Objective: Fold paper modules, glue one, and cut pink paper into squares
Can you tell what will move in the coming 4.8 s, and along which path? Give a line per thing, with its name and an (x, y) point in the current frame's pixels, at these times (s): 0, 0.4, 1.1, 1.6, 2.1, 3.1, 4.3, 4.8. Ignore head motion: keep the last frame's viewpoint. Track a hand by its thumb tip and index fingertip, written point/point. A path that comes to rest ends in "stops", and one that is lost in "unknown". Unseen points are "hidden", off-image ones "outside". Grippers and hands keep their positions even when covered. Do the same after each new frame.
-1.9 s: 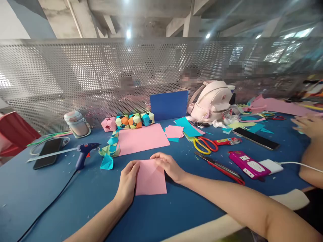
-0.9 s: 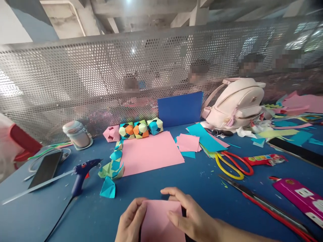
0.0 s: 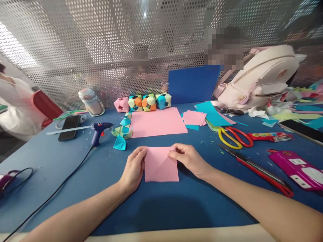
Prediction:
small pink paper square: (161, 164) (162, 159) (158, 158) (166, 161) (167, 169) (163, 172) stops
left hand: (148, 148)/(149, 152) (147, 147)/(147, 150) (153, 154)/(152, 145) (159, 159)/(160, 151) (152, 162)/(162, 159) (144, 162)/(147, 167) stops
right hand: (167, 151)/(171, 156) (169, 149)/(172, 154) (176, 147)/(167, 140) (169, 154)/(169, 155) (168, 159)/(168, 160) (168, 172)/(163, 174) (168, 175)/(169, 180) (168, 174)/(170, 178)

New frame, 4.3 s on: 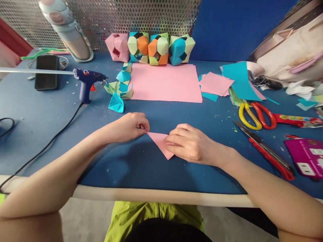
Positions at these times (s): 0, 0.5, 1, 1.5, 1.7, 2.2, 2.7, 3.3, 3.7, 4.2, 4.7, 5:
left hand: (145, 129)/(147, 134) (146, 129)/(147, 134) (145, 129)/(147, 134) (144, 129)/(147, 134) (143, 128)/(148, 133) (150, 131)/(153, 137) (148, 131)/(151, 137) (146, 130)/(147, 136) (165, 144)/(169, 146) (146, 135)/(143, 143) (160, 147)/(158, 154) (169, 164)/(168, 162)
right hand: (171, 146)/(170, 150) (171, 145)/(170, 148) (170, 145)/(170, 148) (172, 146)/(170, 149) (172, 145)/(170, 149) (172, 145)/(170, 149) (173, 147)/(174, 151) (180, 148)/(177, 154) (179, 155)/(174, 156) (180, 158)/(177, 159) (179, 158)/(177, 159) (185, 160)/(187, 164)

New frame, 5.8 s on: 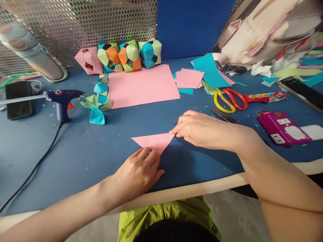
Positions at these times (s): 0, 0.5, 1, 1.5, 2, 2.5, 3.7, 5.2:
small pink paper square: (155, 143) (154, 143) (155, 143) (151, 144) (156, 143) (154, 143) (149, 142) (153, 131)
left hand: (163, 170)/(158, 163) (164, 166)/(159, 156) (161, 162)/(153, 149) (156, 160)/(143, 147) (154, 156)/(139, 148) (151, 147)/(149, 137) (136, 137)/(135, 111) (135, 133)/(138, 136)
right hand: (182, 133)/(177, 141) (173, 146)/(163, 146) (171, 153)/(159, 145) (165, 146)/(155, 141) (186, 131)/(185, 138) (163, 148)/(160, 143) (160, 131)/(152, 121) (164, 125)/(164, 127)

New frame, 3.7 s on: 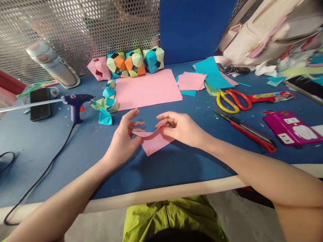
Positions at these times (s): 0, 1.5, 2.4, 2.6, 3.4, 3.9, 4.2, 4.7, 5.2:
small pink paper square: (152, 140) (156, 130) (156, 135) (157, 137) (156, 138) (156, 136) (156, 136) stops
left hand: (140, 136)/(139, 112) (139, 133)/(142, 135) (135, 135)/(138, 137) (134, 135)/(138, 138) (135, 136)/(139, 139) (135, 136)/(139, 138) (135, 136)/(139, 138) (135, 131)/(139, 133) (138, 131)/(140, 135)
right hand: (163, 130)/(155, 121) (167, 125)/(166, 127) (167, 126)/(163, 129) (169, 125)/(166, 131) (161, 134)/(160, 137) (163, 135)/(164, 140) (160, 136)/(161, 139) (160, 129)/(158, 133) (159, 134)/(157, 135)

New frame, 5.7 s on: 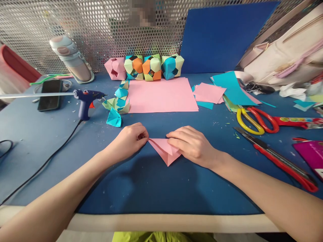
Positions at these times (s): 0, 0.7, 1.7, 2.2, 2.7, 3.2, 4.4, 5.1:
left hand: (145, 137)/(146, 142) (146, 138)/(147, 142) (146, 139)/(148, 140) (165, 163)/(168, 168) (167, 167)/(169, 168) (174, 182)/(166, 179) (179, 193)/(169, 178) (182, 195)/(165, 177)
right hand: (175, 141)/(169, 143) (173, 150)/(168, 152) (174, 151)/(169, 153) (171, 154)/(168, 155) (175, 157)/(168, 155) (184, 150)/(188, 159) (161, 160)/(152, 131) (195, 174)/(182, 140)

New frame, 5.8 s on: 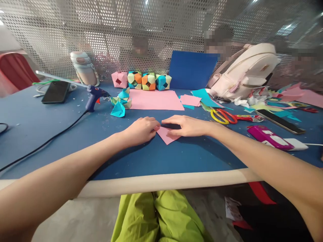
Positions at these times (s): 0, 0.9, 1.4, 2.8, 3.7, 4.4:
small pink paper square: (167, 134) (168, 122) (169, 127) (165, 125) (166, 125) (167, 127)
left hand: (155, 129)/(159, 129) (155, 116)/(155, 120) (164, 121)/(160, 126) (166, 124)/(167, 118) (164, 122)/(165, 118) (166, 121)/(167, 120)
right hand: (168, 133)/(160, 123) (170, 128)/(166, 115) (172, 130)/(167, 120) (171, 118)/(171, 118) (170, 120)/(167, 121) (173, 116)/(170, 120)

